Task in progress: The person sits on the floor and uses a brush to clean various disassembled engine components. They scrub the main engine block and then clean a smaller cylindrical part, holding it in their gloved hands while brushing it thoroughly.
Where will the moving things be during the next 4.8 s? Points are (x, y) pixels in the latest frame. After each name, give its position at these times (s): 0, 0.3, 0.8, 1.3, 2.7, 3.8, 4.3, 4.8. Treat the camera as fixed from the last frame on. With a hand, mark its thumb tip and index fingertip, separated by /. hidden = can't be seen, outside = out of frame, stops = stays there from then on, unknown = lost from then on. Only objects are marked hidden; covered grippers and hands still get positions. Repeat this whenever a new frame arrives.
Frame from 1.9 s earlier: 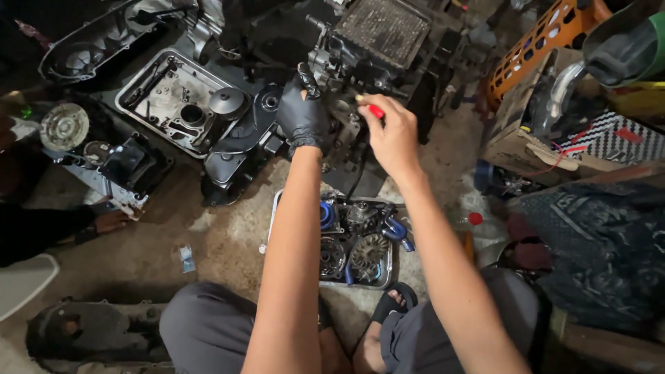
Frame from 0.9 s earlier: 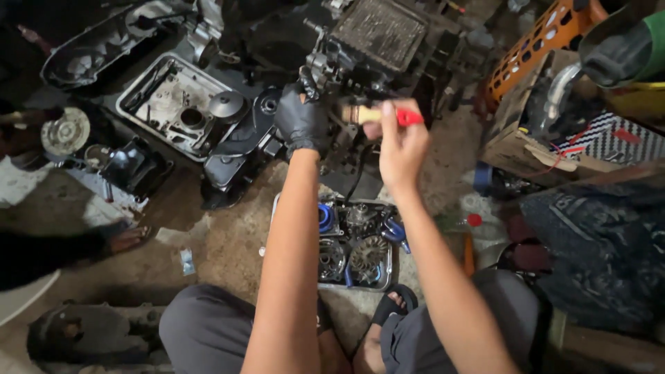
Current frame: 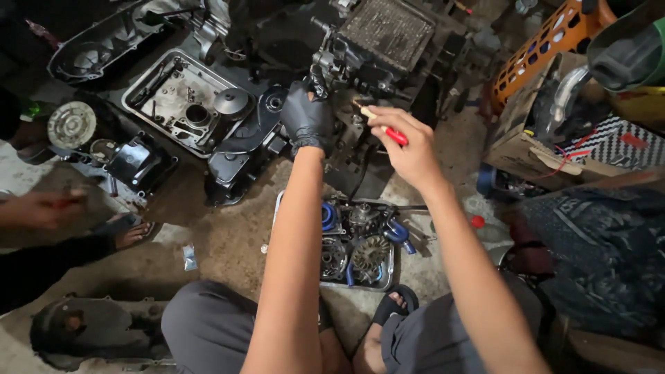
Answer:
wooden paintbrush with red handle tip: (378, 123) (376, 113) (372, 112) (376, 109) (460, 261) (413, 266) (332, 215) (330, 179)
left hand: (312, 81)/(319, 95) (313, 82)/(317, 96) (315, 76)/(321, 94) (314, 80)/(321, 96) (371, 285)/(380, 274) (369, 287)/(355, 280) (329, 261)/(322, 260) (322, 257)/(316, 256)
right hand: (372, 128)/(369, 125) (372, 121)/(369, 117) (366, 116)/(364, 113) (368, 111)/(366, 112) (454, 250)/(453, 255) (435, 274)/(429, 275) (330, 216)/(326, 221) (332, 175)/(326, 173)

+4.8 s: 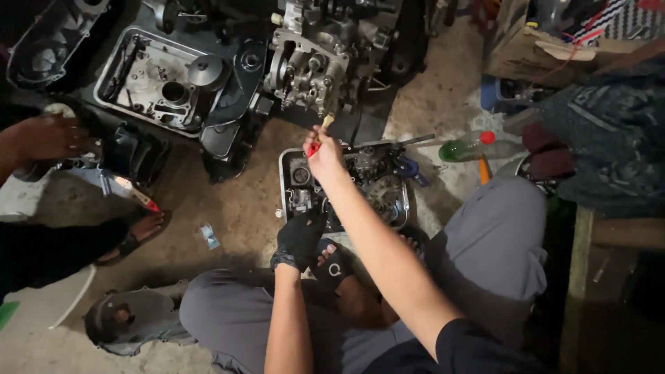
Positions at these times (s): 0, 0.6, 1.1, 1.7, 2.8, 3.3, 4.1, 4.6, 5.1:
wooden paintbrush with red handle tip: (322, 132) (314, 126) (316, 120) (322, 130) (300, 132) (279, 125) (318, 129) (312, 139) (316, 166)
left hand: (328, 213)/(323, 214) (329, 217)/(324, 217) (332, 215)/(332, 212) (330, 202)/(327, 211) (305, 140)/(310, 143) (298, 131)/(290, 136) (326, 142)/(319, 149) (320, 161)/(317, 156) (316, 171)/(324, 178)
right hand: (324, 128)/(317, 127) (317, 115)/(309, 114) (318, 113)/(310, 116) (320, 130)/(313, 132) (366, 260)/(370, 243) (368, 267)/(371, 247) (366, 270)/(367, 250) (369, 258)/(372, 241) (393, 200)/(396, 194)

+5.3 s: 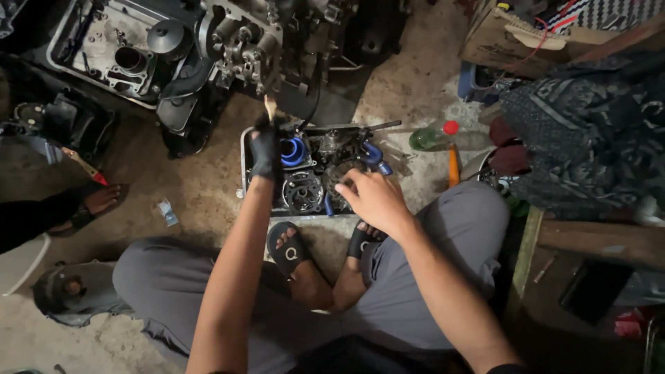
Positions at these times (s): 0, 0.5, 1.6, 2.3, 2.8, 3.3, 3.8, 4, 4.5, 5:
wooden paintbrush with red handle tip: (270, 109) (273, 102) (259, 103) (295, 139) (322, 150) (360, 147) (376, 147) (374, 115) (368, 114) (353, 108)
left hand: (278, 112)/(274, 113) (271, 102)/(280, 107) (260, 128)/(261, 131) (300, 137)/(298, 144) (315, 162)/(315, 167) (352, 170)/(351, 164) (260, 74)/(265, 49) (279, 17)/outside outside outside
right hand: (342, 190)/(346, 185) (340, 195)/(345, 188) (337, 211)/(341, 201) (335, 216)/(341, 206) (338, 184)/(343, 189) (353, 154)/(353, 158) (378, 150)/(376, 148) (380, 129)/(382, 124) (377, 120)/(372, 111) (357, 116)/(356, 106)

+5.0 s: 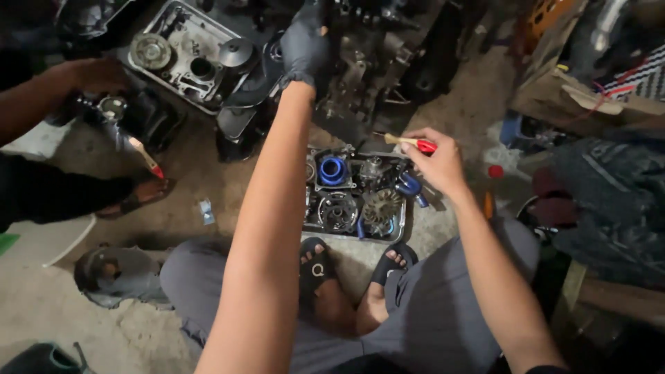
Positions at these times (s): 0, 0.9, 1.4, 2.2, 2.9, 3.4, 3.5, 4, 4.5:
wooden paintbrush with red handle tip: (403, 141) (394, 126) (384, 133) (401, 123) (414, 114) (407, 123) (400, 129) (395, 132) (394, 137)
left hand: (323, 28)/outside (318, 29)/(319, 5) (325, 23)/outside (326, 21)/outside (316, 24)/(312, 1) (318, 30)/(312, 4) (320, 22)/(310, 15) (319, 26)/outside (320, 23)/(313, 0)
right hand: (406, 150)/(407, 140) (392, 130)/(392, 118) (385, 140)/(382, 124) (402, 125)/(399, 116) (421, 118)/(418, 111) (419, 124)/(411, 122) (413, 128)/(403, 133) (407, 139)/(400, 138) (407, 135)/(401, 139)

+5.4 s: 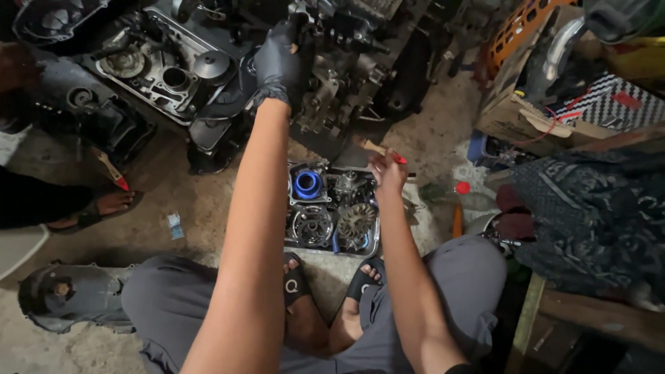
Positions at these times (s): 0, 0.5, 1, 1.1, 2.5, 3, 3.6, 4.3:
wooden paintbrush with red handle tip: (382, 152) (397, 149) (384, 148) (387, 142) (416, 118) (410, 141) (391, 110) (405, 136)
left hand: (309, 40)/(304, 19) (310, 39)/(303, 19) (306, 41)/(302, 21) (293, 50)/(298, 18) (304, 48)/(299, 18) (300, 48)/(300, 20) (303, 49)/(298, 23) (300, 41)/(296, 17)
right hand: (392, 150)/(386, 153) (404, 148)/(400, 147) (384, 146)/(384, 145) (393, 144)/(391, 142) (435, 115)/(431, 120) (416, 141)/(413, 140) (399, 116)/(396, 119) (412, 134)/(406, 135)

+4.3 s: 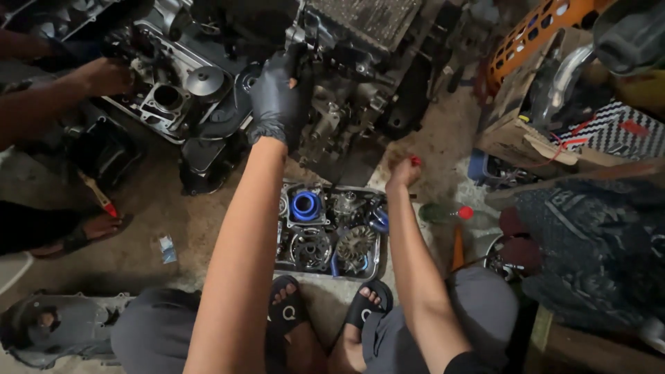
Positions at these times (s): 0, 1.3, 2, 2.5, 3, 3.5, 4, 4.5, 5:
wooden paintbrush with red handle tip: (405, 157) (457, 108) (407, 124) (403, 130) (408, 138) (390, 162) (396, 150) (402, 141) (389, 109)
right hand: (412, 154)/(406, 155) (462, 121)/(466, 107) (408, 136)/(410, 122) (405, 135)/(403, 125) (414, 138)/(409, 133) (396, 151)/(384, 159) (412, 143)/(395, 143) (421, 141)/(407, 136) (382, 117)/(384, 101)

